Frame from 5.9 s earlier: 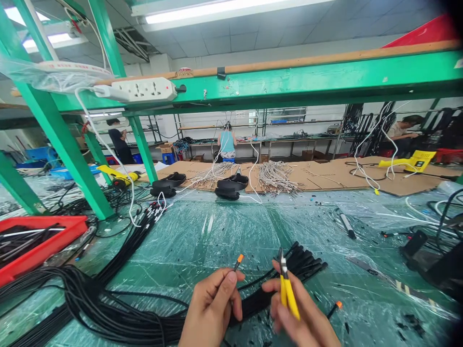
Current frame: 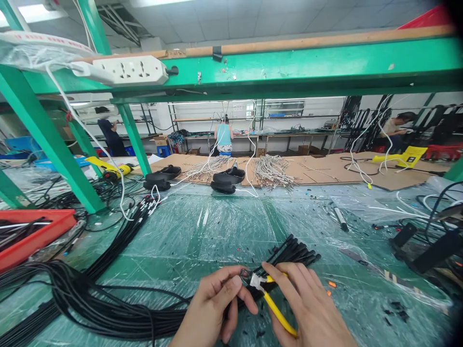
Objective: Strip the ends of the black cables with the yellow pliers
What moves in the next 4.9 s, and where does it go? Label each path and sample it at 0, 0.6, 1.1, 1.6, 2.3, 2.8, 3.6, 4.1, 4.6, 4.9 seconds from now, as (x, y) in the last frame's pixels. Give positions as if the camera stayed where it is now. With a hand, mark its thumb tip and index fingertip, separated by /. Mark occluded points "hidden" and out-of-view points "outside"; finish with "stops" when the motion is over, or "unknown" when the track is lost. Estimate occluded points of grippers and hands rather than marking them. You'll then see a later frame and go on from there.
yellow-handled pliers: (271, 298) (269, 298) (267, 300) (270, 301) (283, 288) (297, 288) (299, 277) (319, 261) (324, 281) (328, 263)
black cable: (226, 314) (226, 316) (217, 334) (216, 341) (222, 344) (230, 346) (267, 303) (278, 308) outside outside
small orange cable tip: (329, 293) (329, 293) (329, 293) (329, 293) hidden hidden hidden hidden hidden (324, 279)
left hand: (241, 273)/(252, 275) (247, 274)/(253, 285) (244, 273)/(245, 301) (245, 276)/(255, 287) (250, 280)/(259, 278) (255, 282)/(264, 295) (273, 303)/(279, 328) (277, 305)/(277, 335) (290, 342)/outside (280, 324)/(282, 322)
right hand: (286, 308)/(263, 265) (285, 310)/(262, 270) (271, 319)/(253, 283) (280, 303)/(261, 284) (288, 300)/(269, 267) (280, 289)/(272, 286) (284, 269)/(280, 278) (301, 252)/(306, 267) (319, 280)/(329, 287) (315, 264)/(326, 276)

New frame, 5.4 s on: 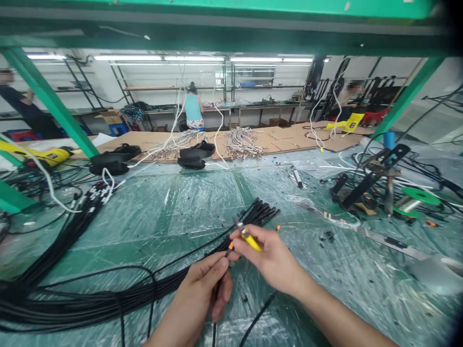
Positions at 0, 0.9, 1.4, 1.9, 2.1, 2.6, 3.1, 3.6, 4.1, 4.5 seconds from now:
yellow-handled pliers: (249, 239) (240, 252) (236, 256) (236, 255) (235, 255) (233, 256) (233, 257) (232, 258) (228, 269) (229, 265)
black cable: (215, 323) (191, 308) (189, 319) (190, 321) (190, 320) (206, 247) (207, 247) (207, 247) hidden hidden
small orange cable tip: (231, 246) (204, 232) (207, 236) (210, 238) (210, 238) (212, 239) (212, 241) (212, 241) hidden hidden
left hand: (232, 258)/(241, 261) (204, 236)/(215, 243) (207, 242)/(209, 266) (209, 245)/(213, 266) (208, 246)/(212, 267) (209, 249)/(209, 271) (211, 250)/(211, 270) (211, 249)/(219, 262) (210, 254)/(212, 237) (215, 257)/(220, 250)
right hand: (233, 242)/(232, 242) (236, 259)/(229, 247) (232, 260)/(223, 244) (232, 259)/(224, 240) (234, 261)/(225, 239) (232, 259)/(222, 239) (231, 264)/(224, 239) (231, 263)/(223, 243) (236, 279)/(229, 264) (235, 274)/(234, 265)

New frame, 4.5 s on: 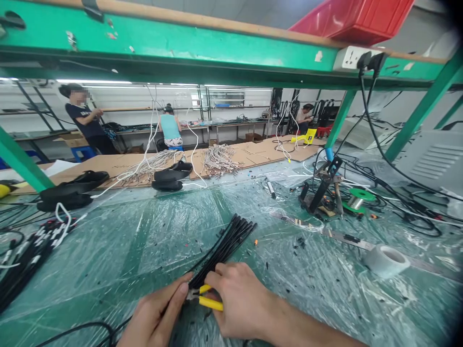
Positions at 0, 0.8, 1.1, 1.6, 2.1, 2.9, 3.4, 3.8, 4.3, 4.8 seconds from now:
yellow-handled pliers: (207, 298) (212, 294) (210, 284) (256, 241) (251, 225) (212, 282) stops
black cable: hidden outside (190, 312) (177, 345) (184, 332) outside outside outside stops
small orange cable tip: hidden (184, 292) (192, 297) (224, 266) (245, 246) stops
left hand: (190, 292)/(196, 281) (180, 273)/(203, 265) (190, 281)/(210, 268) (188, 294)/(202, 271) (192, 288)/(198, 267) (172, 274)/(186, 272) (177, 280)/(189, 271) (177, 282)/(190, 272) (178, 280)/(186, 297) (176, 277)/(186, 296)
right hand: (213, 307)/(212, 296) (193, 305)/(192, 306) (187, 298)/(190, 318) (260, 245)/(261, 249) (241, 229)/(246, 234) (224, 285)/(203, 253) (223, 285)/(202, 256) (223, 289)/(200, 257) (224, 289)/(198, 255) (212, 290)/(195, 274)

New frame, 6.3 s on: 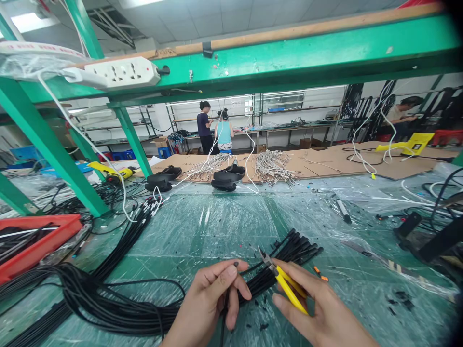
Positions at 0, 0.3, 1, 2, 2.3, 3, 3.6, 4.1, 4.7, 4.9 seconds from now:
yellow-handled pliers: (284, 281) (293, 276) (270, 293) (268, 296) (265, 296) (267, 296) (268, 293) (277, 280) (267, 293) (266, 293)
black cable: (224, 322) (228, 312) (227, 319) (223, 325) (218, 331) (224, 335) (223, 336) (222, 333) (229, 311) (238, 271)
left hand: (237, 264)/(251, 269) (238, 264)/(248, 259) (243, 271)/(254, 280) (243, 268)/(253, 276) (241, 267)/(250, 277) (243, 269)/(241, 306) (241, 266)/(238, 291) (239, 264)/(248, 266) (243, 268)/(252, 268) (243, 270)/(252, 269)
right hand: (276, 292)/(265, 263) (279, 280)/(270, 259) (286, 304)/(261, 260) (284, 306)/(260, 263) (282, 307)/(259, 265) (285, 307)/(263, 263) (290, 306)/(263, 266) (284, 292)/(270, 257) (284, 304)/(265, 262) (284, 302)/(264, 261)

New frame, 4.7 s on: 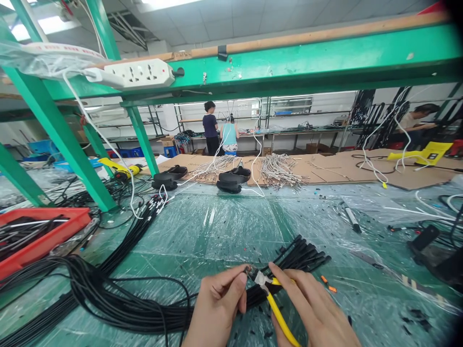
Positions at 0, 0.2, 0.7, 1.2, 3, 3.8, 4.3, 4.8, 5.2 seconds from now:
yellow-handled pliers: (273, 299) (273, 299) (271, 299) (278, 288) (287, 295) (271, 298) (270, 300) (275, 299) (270, 300)
black cable: (234, 314) (245, 274) (243, 274) (241, 273) (249, 276) (244, 275) (245, 276) (249, 277) (244, 274)
left hand: (250, 271)/(258, 272) (250, 273)/(259, 273) (250, 272)/(259, 275) (247, 266)/(249, 269) (249, 274)/(256, 293) (250, 274)/(257, 274) (250, 274)/(260, 280) (252, 275)/(260, 281) (247, 272)/(253, 272)
right hand: (291, 312)/(273, 267) (291, 310)/(272, 266) (294, 316)/(268, 271) (285, 302)/(273, 265) (281, 313)/(267, 277) (286, 308)/(271, 264) (289, 314)/(269, 267) (290, 318)/(266, 278) (287, 312)/(271, 268)

